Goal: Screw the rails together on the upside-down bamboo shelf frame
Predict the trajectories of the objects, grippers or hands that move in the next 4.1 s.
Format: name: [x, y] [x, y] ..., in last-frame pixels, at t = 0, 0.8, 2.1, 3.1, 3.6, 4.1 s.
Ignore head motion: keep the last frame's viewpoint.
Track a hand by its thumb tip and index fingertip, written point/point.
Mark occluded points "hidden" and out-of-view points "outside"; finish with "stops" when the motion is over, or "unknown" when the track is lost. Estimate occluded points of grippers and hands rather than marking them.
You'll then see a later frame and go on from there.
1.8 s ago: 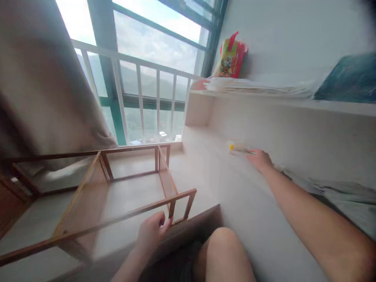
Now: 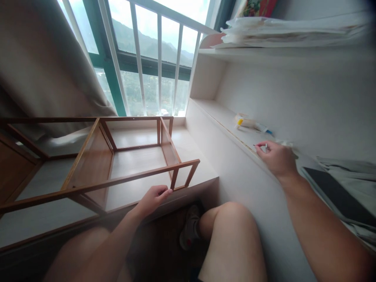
small dark screw: [258, 146] [200, 228] [281, 181] [180, 269] [185, 262] [191, 254]
left hand: [171, 190]/[163, 200] [199, 224]/[192, 237] [179, 213]/[171, 228] [165, 263]/[167, 273] [180, 276]/[182, 281] unknown
right hand: [257, 148]/[259, 149] [195, 229]/[192, 228] [268, 177]/[281, 192] [168, 279]/[166, 263] outside/[172, 277] [182, 252]/[174, 252]

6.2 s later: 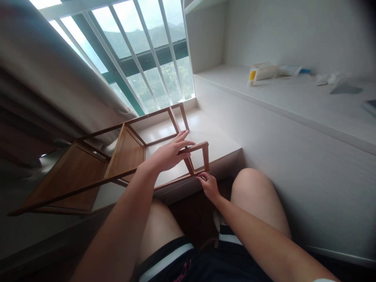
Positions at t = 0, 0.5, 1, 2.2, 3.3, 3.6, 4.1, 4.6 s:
left hand: [190, 154]/[195, 146] [191, 150]/[195, 143] [192, 150]/[195, 143] [195, 193]/[198, 198] [201, 194]/[203, 195] [201, 196]/[204, 196] [203, 198]/[205, 197] [198, 186]/[202, 185]

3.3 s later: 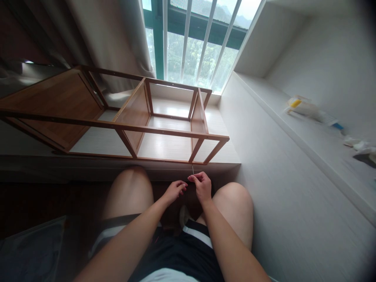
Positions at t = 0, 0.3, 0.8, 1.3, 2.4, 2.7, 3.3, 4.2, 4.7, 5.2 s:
left hand: [187, 185]/[188, 186] [186, 187]/[188, 188] [187, 189]/[188, 189] [189, 177]/[191, 177] [196, 167]/[197, 167] stops

